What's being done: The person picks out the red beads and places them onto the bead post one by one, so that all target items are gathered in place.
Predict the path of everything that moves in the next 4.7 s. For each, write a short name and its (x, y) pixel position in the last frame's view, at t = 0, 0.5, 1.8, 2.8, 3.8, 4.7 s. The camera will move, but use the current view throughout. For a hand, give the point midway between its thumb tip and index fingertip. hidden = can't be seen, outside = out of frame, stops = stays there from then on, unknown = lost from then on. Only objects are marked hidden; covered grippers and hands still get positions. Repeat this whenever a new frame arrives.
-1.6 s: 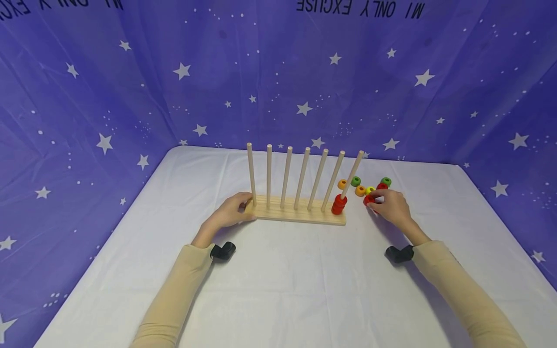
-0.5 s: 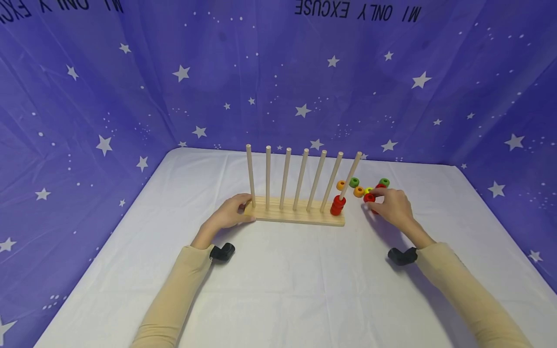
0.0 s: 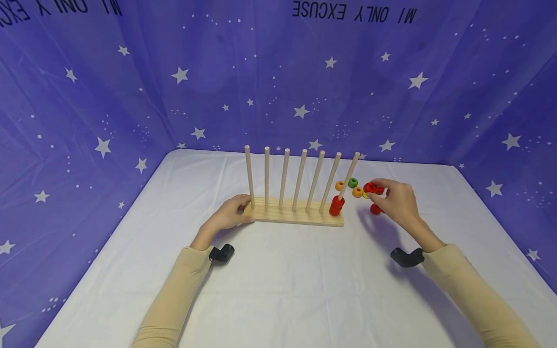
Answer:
red bead: (370, 188) (371, 181) (368, 160) (359, 153) (356, 157) (350, 169)
right hand: (371, 189) (371, 181) (369, 161) (359, 152) (355, 156) (350, 171)

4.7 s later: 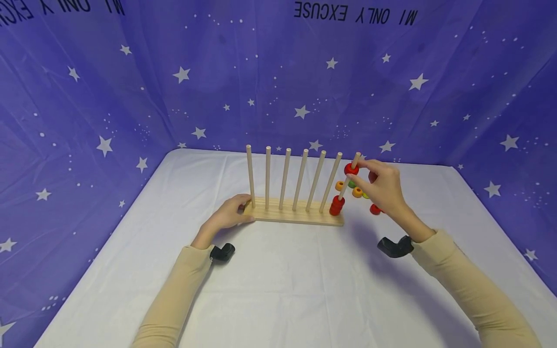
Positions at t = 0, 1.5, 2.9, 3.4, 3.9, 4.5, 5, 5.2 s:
red bead: (351, 169) (342, 192) stops
right hand: (350, 171) (341, 194) (353, 199) (375, 202) (380, 207) (376, 209) stops

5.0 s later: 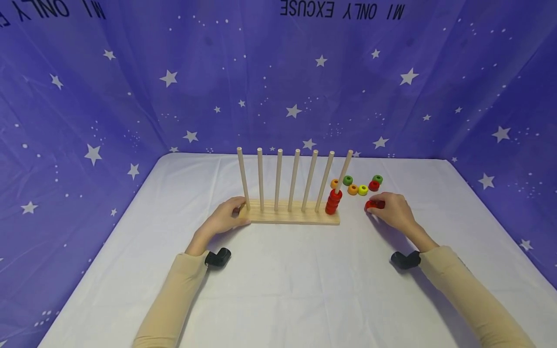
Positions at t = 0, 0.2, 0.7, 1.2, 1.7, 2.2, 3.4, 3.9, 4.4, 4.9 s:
red bead: (370, 205) (370, 204) (371, 201) (372, 197) (373, 193) (374, 186) (367, 169) (361, 160) (355, 153) (352, 150)
right hand: (370, 205) (370, 206) (372, 202) (372, 197) (372, 193) (373, 188) (367, 169) (361, 161) (354, 154) (350, 149)

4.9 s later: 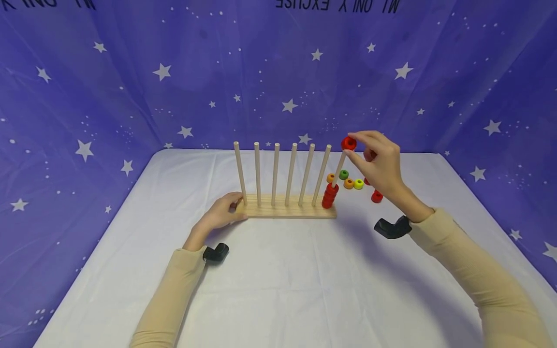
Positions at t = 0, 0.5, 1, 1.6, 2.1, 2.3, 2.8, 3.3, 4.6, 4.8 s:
red bead: (349, 144) (346, 148) (344, 156) (340, 168) (337, 175) (336, 178) (335, 182) stops
right hand: (347, 143) (345, 148) (344, 155) (339, 169) (337, 175) (336, 178) (334, 183) (334, 184) (378, 185) (380, 188)

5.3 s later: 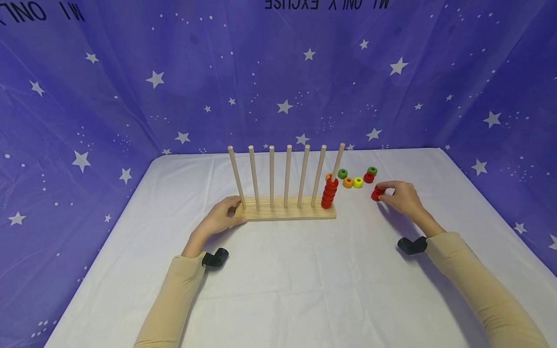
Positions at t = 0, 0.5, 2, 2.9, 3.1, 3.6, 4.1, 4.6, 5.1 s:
red bead: (375, 195) (376, 195) (374, 195) (372, 183) (371, 181) (370, 175) (368, 167) (363, 159) (357, 151)
right hand: (380, 192) (377, 195) (375, 196) (373, 183) (372, 182) (369, 176) (368, 168) (364, 159) (358, 152)

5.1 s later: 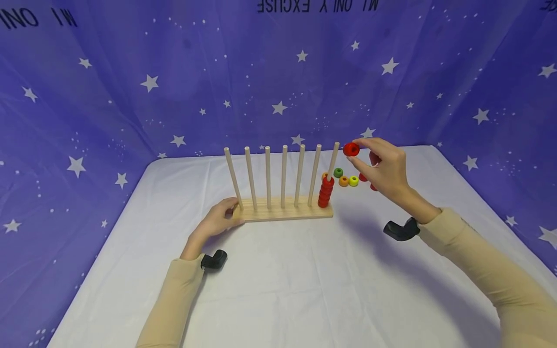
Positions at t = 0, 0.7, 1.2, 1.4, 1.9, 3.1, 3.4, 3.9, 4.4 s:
red bead: (351, 150) (341, 145) (337, 142) (336, 141) (336, 142) (334, 151) (333, 154) (331, 163) (329, 172)
right hand: (352, 151) (341, 145) (336, 141) (335, 141) (334, 142) (333, 150) (331, 155) (329, 164) (327, 173)

